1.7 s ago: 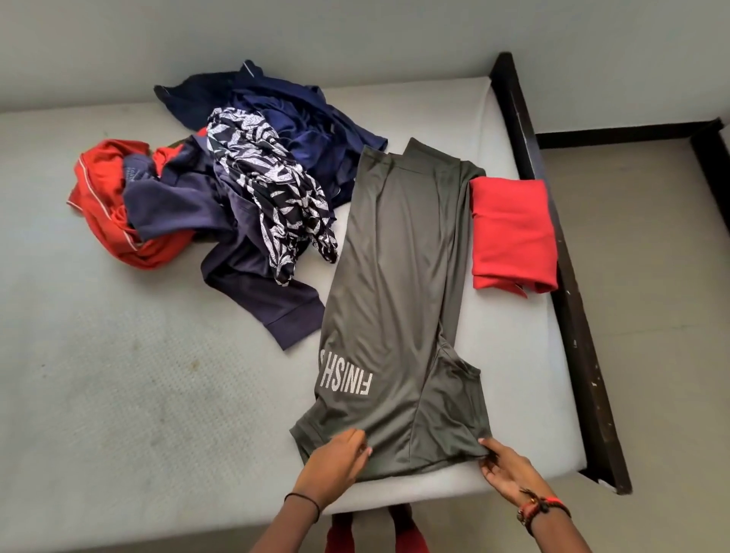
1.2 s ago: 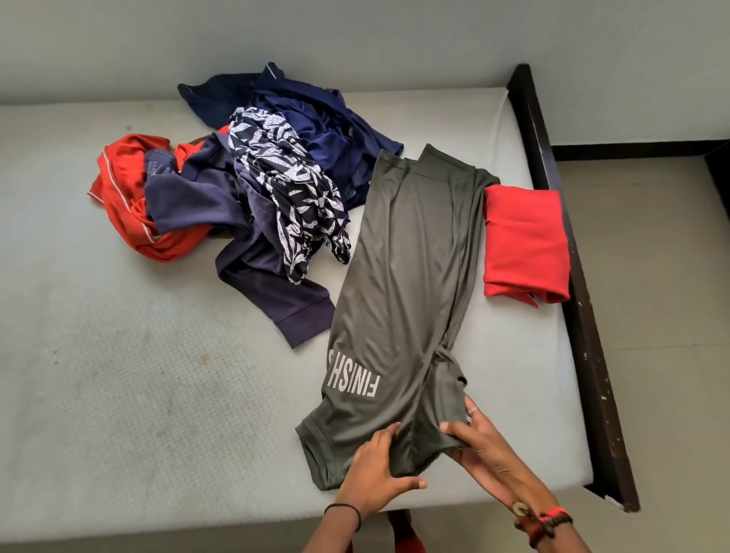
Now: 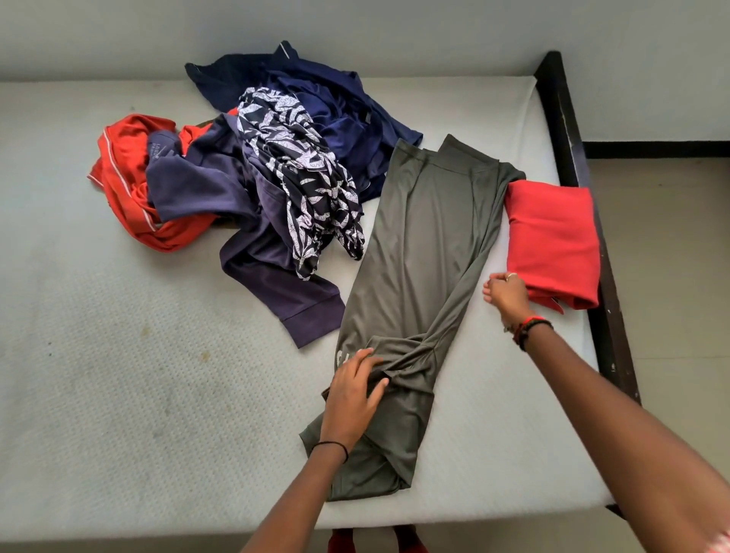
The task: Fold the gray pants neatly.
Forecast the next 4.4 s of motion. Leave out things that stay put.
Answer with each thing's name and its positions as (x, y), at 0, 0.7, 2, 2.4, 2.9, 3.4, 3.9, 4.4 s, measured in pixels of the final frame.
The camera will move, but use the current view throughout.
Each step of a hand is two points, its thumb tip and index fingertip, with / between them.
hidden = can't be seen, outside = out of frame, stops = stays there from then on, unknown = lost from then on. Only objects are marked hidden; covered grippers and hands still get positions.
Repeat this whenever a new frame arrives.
gray garment with white lettering: (406, 310) (406, 308) (399, 298) (387, 302) (389, 304) (383, 313) (383, 325) (386, 305)
left hand: (388, 377)/(381, 359) (395, 371)/(390, 354) (349, 378)/(352, 368) (335, 377)/(329, 366) (341, 390)/(327, 394) (321, 390)/(306, 418) (323, 441)/(315, 453) (335, 352)/(314, 337)
right hand: (488, 282)/(487, 281) (474, 197)/(500, 209) (474, 142)/(469, 145) (413, 158)/(421, 141) (377, 422)/(388, 440) (361, 479)/(367, 468) (374, 504)/(379, 495) (419, 377)/(420, 369)

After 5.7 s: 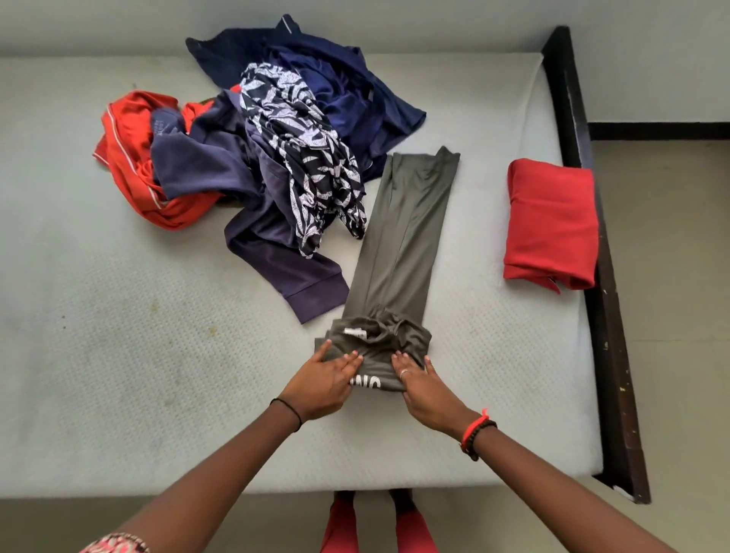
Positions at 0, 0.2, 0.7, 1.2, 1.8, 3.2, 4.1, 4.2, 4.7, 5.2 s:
gray garment with white lettering: (390, 285) (390, 309) (392, 291) (391, 285) (391, 300) (397, 315) (545, 342) (566, 339) (571, 345) (557, 330)
left hand: (347, 383)/(355, 362) (353, 402)/(343, 407) (365, 301)/(362, 289) (350, 375)/(366, 332) (360, 370)/(373, 336) (375, 310)/(353, 304) (512, 334)/(506, 332) (534, 329)/(526, 328) (552, 365)/(523, 349) (486, 361)/(466, 346)
right hand: (411, 383)/(394, 351) (412, 412)/(395, 392) (431, 314)/(418, 317) (405, 376)/(391, 335) (412, 379)/(400, 348) (420, 309)/(420, 317) (548, 343)/(547, 329) (567, 338)/(567, 325) (567, 376)/(575, 363) (550, 410)/(550, 425)

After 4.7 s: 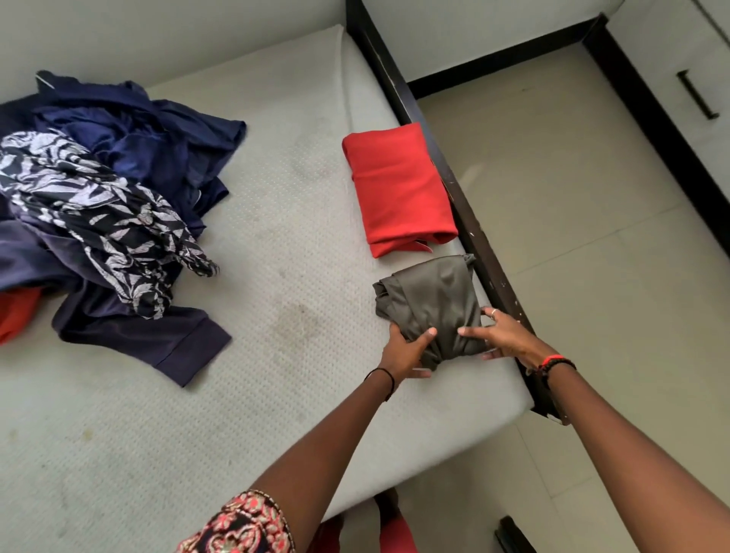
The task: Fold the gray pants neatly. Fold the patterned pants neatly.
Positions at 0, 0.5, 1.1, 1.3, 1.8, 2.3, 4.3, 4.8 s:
gray garment with white lettering: (431, 307) (414, 297) (414, 297) (414, 297) (414, 297) (414, 297) hidden hidden
black and white leaf-patterned pants: (97, 217) (97, 217) (92, 206) (100, 206) (66, 212) outside hidden hidden
left hand: (436, 329)/(413, 321) (371, 351)/(356, 341) (147, 290)/(119, 297) (153, 295)/(149, 289) (142, 299)/(108, 273) outside unknown
right hand: (457, 332)/(466, 314) (451, 373)/(454, 387) (216, 276)/(229, 260) (180, 273)/(208, 238) (145, 237)/(146, 243) unknown

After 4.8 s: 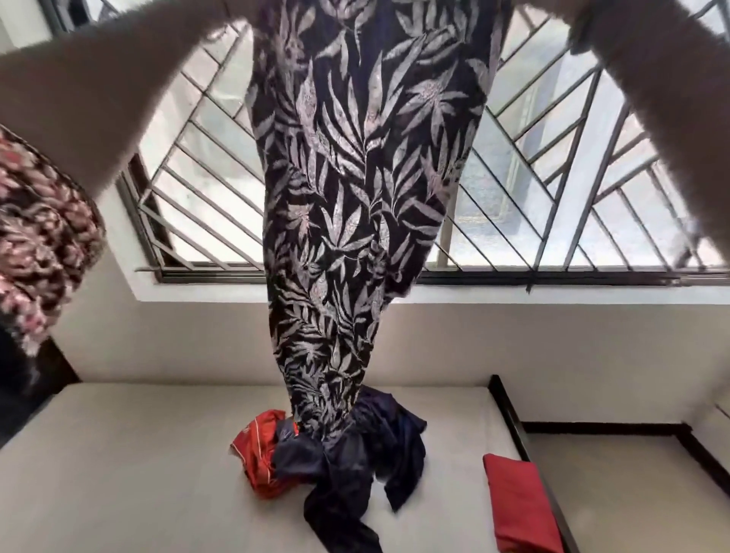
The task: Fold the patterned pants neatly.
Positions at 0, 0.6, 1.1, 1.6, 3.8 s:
black and white leaf-patterned pants: hidden (379, 293) (371, 319) (374, 344) (448, 332)

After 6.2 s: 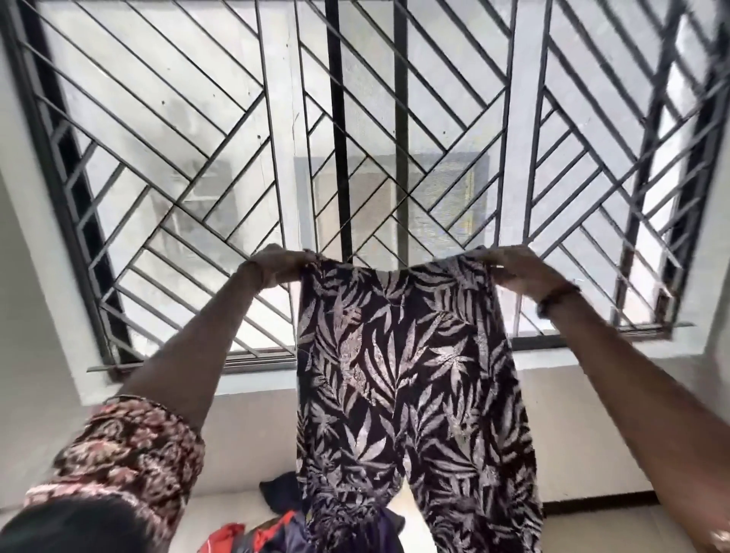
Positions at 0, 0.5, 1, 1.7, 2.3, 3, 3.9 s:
black and white leaf-patterned pants: hidden (401, 420) (403, 416) (427, 417) (403, 419) (377, 397) hidden

